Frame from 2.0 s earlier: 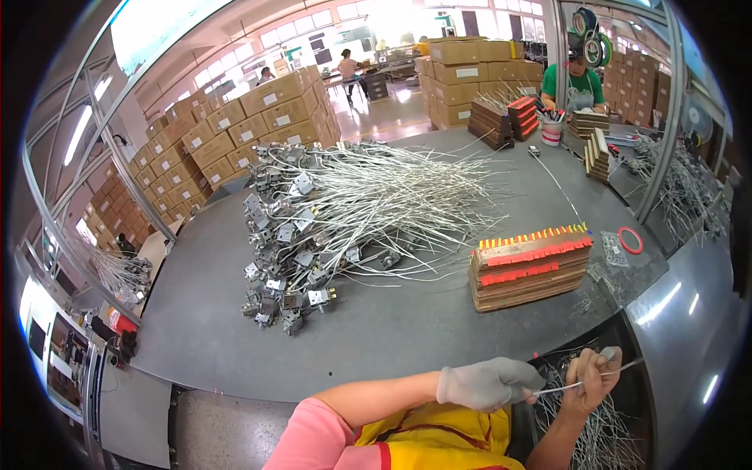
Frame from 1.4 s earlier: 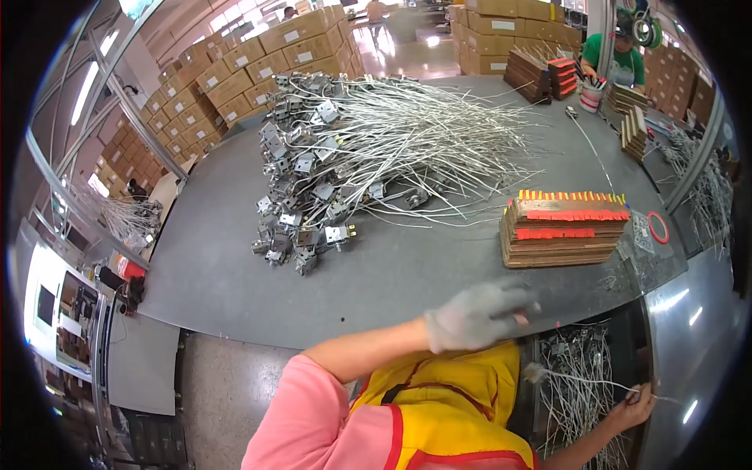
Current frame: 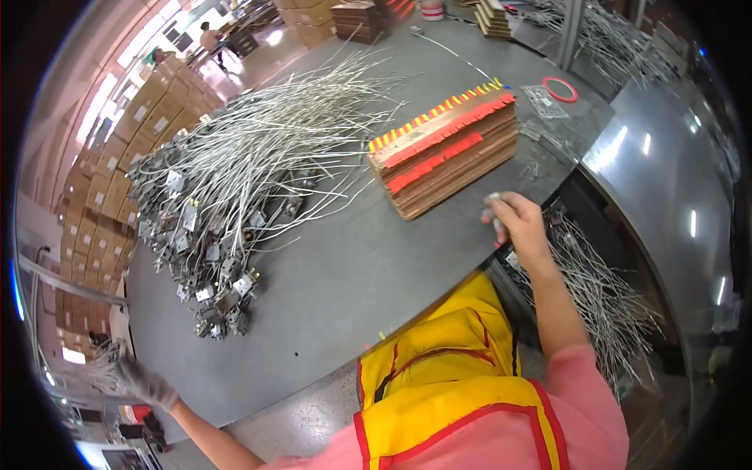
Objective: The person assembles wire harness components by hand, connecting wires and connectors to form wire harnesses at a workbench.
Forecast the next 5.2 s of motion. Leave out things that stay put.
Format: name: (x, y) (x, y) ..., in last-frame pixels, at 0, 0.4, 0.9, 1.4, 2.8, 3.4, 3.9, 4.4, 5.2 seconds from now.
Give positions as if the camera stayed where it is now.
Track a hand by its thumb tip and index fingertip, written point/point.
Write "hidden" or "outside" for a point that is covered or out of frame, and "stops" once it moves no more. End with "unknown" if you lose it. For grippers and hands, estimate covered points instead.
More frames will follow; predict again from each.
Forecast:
metal thermostat with long silver wire: hidden (158, 329) (260, 219) (349, 222) (466, 253) (486, 248) (484, 253) stops
small piece of red tape: (476, 139) (477, 143) (476, 145) (483, 150) (515, 200) (527, 193) (498, 244) (501, 242) (512, 226)
left hand: (135, 363)/(120, 351) (190, 355)/(180, 345) (260, 320)/(259, 309) (289, 320)/(288, 311) (423, 289)/(432, 274) (457, 277)/(475, 251) (468, 274)/(479, 250) (466, 268)/(489, 244) (465, 274)/(473, 255)
right hand: (496, 201)/(487, 204) (484, 145)/(475, 157) (479, 138)/(477, 153) (488, 139)/(489, 146) (506, 221)/(523, 203) (525, 214)/(537, 201) (501, 249)/(499, 254) (499, 249)/(499, 253) (503, 246)/(502, 234)

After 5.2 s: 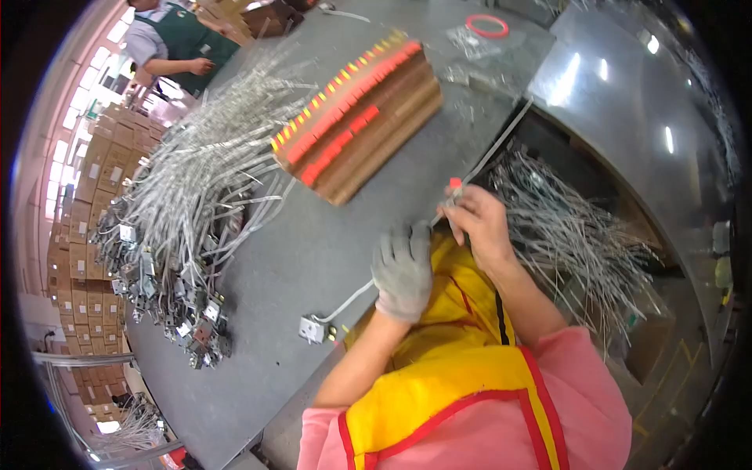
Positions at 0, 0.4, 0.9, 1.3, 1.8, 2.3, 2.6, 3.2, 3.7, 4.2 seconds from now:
metal thermostat with long silver wire: (432, 223) (426, 225) (461, 236) (467, 237) (481, 249) (527, 214) (565, 211) hidden hidden hidden
metal thermostat with long silver wire: hidden hidden hidden hidden hidden hidden hidden (182, 267) (171, 363) (244, 274)
small piece of red tape: (455, 183) (476, 182) (497, 169) (502, 171) (546, 201) (615, 152) (596, 158) (557, 172) (527, 182) (481, 187)
left hand: (417, 246)/(418, 225) (375, 274)/(376, 260) (404, 293)/(410, 292) (405, 297)/(417, 288) (411, 293)/(419, 278) (366, 281)/(366, 255) (228, 265)/(216, 253) (194, 271)/(190, 267) (184, 395)/(175, 390) (241, 349)/(235, 332)
right hand: (450, 207)/(447, 194) (459, 202)/(463, 184) (482, 199)/(490, 179) (480, 200)/(499, 183) (506, 221)/(532, 209) (610, 159)/(608, 143) (612, 203)/(605, 199) (547, 202)/(542, 197) (530, 188)/(526, 182) (456, 198)/(455, 175)

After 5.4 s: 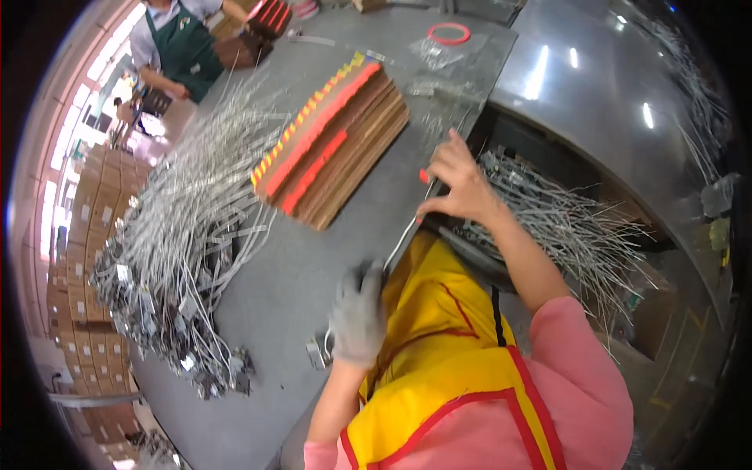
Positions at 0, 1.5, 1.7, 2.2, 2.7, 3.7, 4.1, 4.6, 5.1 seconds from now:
metal thermostat with long silver wire: (399, 244) (413, 233) (415, 229) (414, 221) (412, 222) (413, 248) (433, 245) (435, 251) (444, 259)
small piece of red tape: (424, 176) (422, 220) (422, 219) (435, 205) (438, 202) (441, 202) (478, 211) (472, 187) (510, 200)
left hand: (376, 290)/(379, 264) (404, 250)/(404, 222) (404, 253)/(413, 223) (399, 254)/(409, 220) (396, 257)/(404, 226) (381, 299)/(384, 290) (379, 296)/(387, 276) (387, 300)/(400, 285) (394, 289)/(403, 264)
right hand: (424, 211)/(436, 176) (428, 222)/(429, 229) (430, 222)/(429, 229) (437, 215)/(430, 218) (443, 214)/(433, 212) (431, 224)/(435, 202) (447, 222)/(469, 205) (460, 204)/(479, 186) (487, 216)/(504, 199)

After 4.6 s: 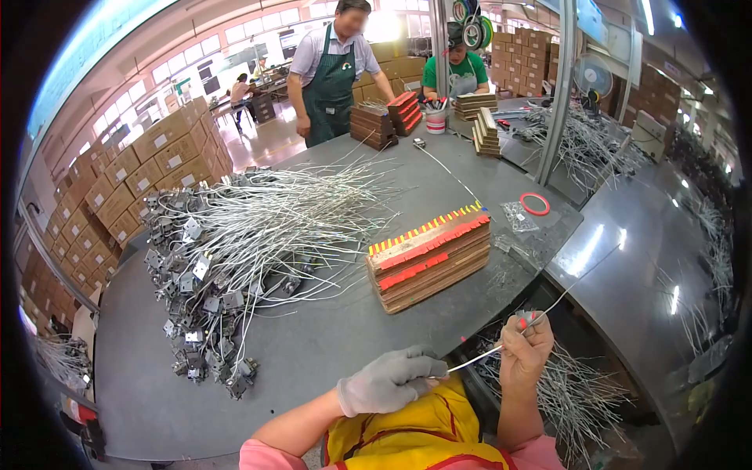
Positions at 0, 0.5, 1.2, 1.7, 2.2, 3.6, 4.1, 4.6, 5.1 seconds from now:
metal thermostat with long silver wire: (482, 356) (485, 364) (541, 347) (537, 358) hidden hidden hidden hidden hidden
metal thermostat with long silver wire: hidden hidden hidden (232, 341) (129, 402) (454, 338) stops
small piece of red tape: (522, 323) (542, 337) (609, 330) hidden hidden (486, 297) (472, 332) (468, 335) (469, 340)
left hand: (430, 379)/(445, 372) (436, 374)/(452, 359) (313, 344)/(315, 323) (252, 347)/(241, 330) (141, 417)/(127, 401) (422, 363)/(434, 350) (432, 359)/(441, 344) (432, 358)/(452, 333) (432, 359)/(453, 339)
right hand: (510, 331)/(526, 324) (525, 343)/(538, 336) (602, 333)/(604, 326) (549, 362)/(538, 361) (524, 342)/(520, 339) (474, 322)/(492, 301) (474, 337)/(470, 337) (468, 340)/(463, 343) (468, 346)/(460, 350)

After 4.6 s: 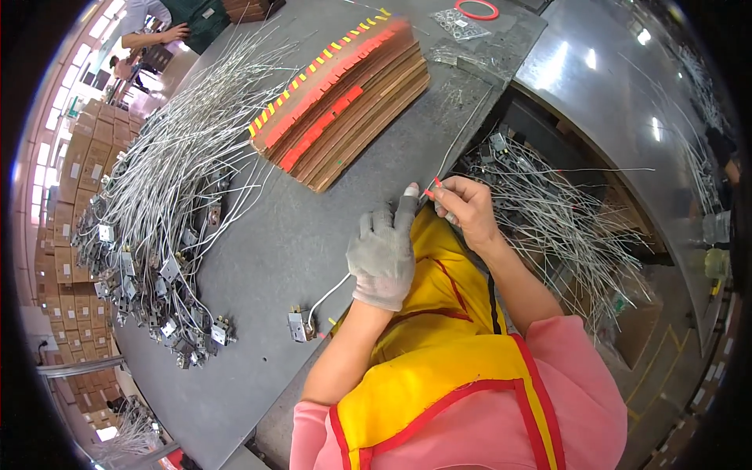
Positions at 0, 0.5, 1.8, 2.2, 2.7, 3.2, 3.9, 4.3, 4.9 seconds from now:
metal thermostat with long silver wire: (421, 197) (423, 197) (414, 228) (421, 223) (465, 250) (514, 214) (557, 171) (550, 184) hidden
metal thermostat with long silver wire: (192, 291) (192, 291) (192, 291) (192, 291) (192, 291) (192, 291) (191, 267) (184, 281) (171, 342)
small piece of red tape: (436, 184) (440, 189) hidden hidden hidden hidden hidden hidden (503, 121)
left hand: (399, 227)/(412, 189) (400, 229)/(417, 196) (365, 295)/(369, 289) (358, 281)/(362, 259) (396, 300)/(413, 290) (374, 265)/(378, 239) (217, 304)/(200, 295) (202, 314)/(190, 303) (193, 381)/(173, 371)
right hand: (438, 191)/(433, 196) (441, 197)/(433, 205) (448, 191)/(449, 171) (463, 193)/(476, 181) (494, 187)/(502, 166) (618, 167)/(623, 147) (608, 197)/(609, 187) (590, 203)/(580, 203) (485, 141)/(482, 122)

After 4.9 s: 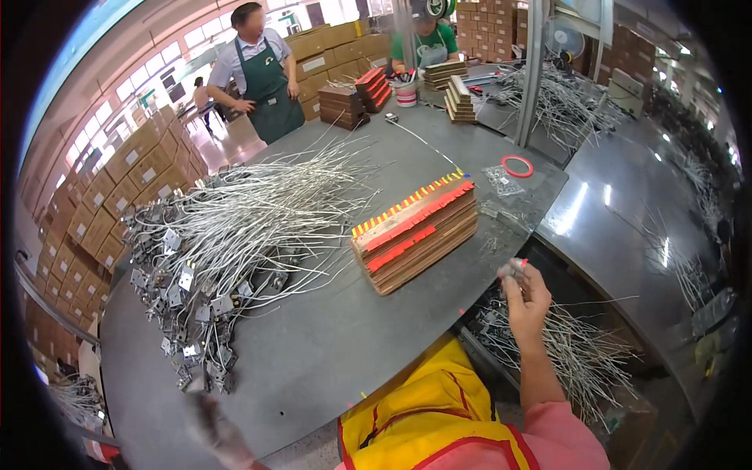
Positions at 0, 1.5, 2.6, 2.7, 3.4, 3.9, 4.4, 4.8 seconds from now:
metal thermostat with long silver wire: (202, 358) (462, 311) (462, 311) (461, 313) (460, 315) (457, 321) (470, 313) (515, 333)
small piece of red tape: (523, 263) (484, 269) (460, 315) hidden hidden hidden hidden hidden
left hand: (204, 400)/(189, 383) (433, 334)/(445, 318) (436, 335)/(451, 311) (434, 335)/(452, 310) (436, 337)/(445, 317) (410, 353)/(419, 345) (408, 334)/(414, 320) (467, 356)/(477, 354)
right hand: (508, 276)/(508, 263) (481, 287)/(490, 274) (461, 316)/(459, 324) (461, 315)/(458, 323) (465, 310)/(464, 293) (472, 309)/(477, 294) (487, 307)/(506, 302) (541, 303)/(545, 288)

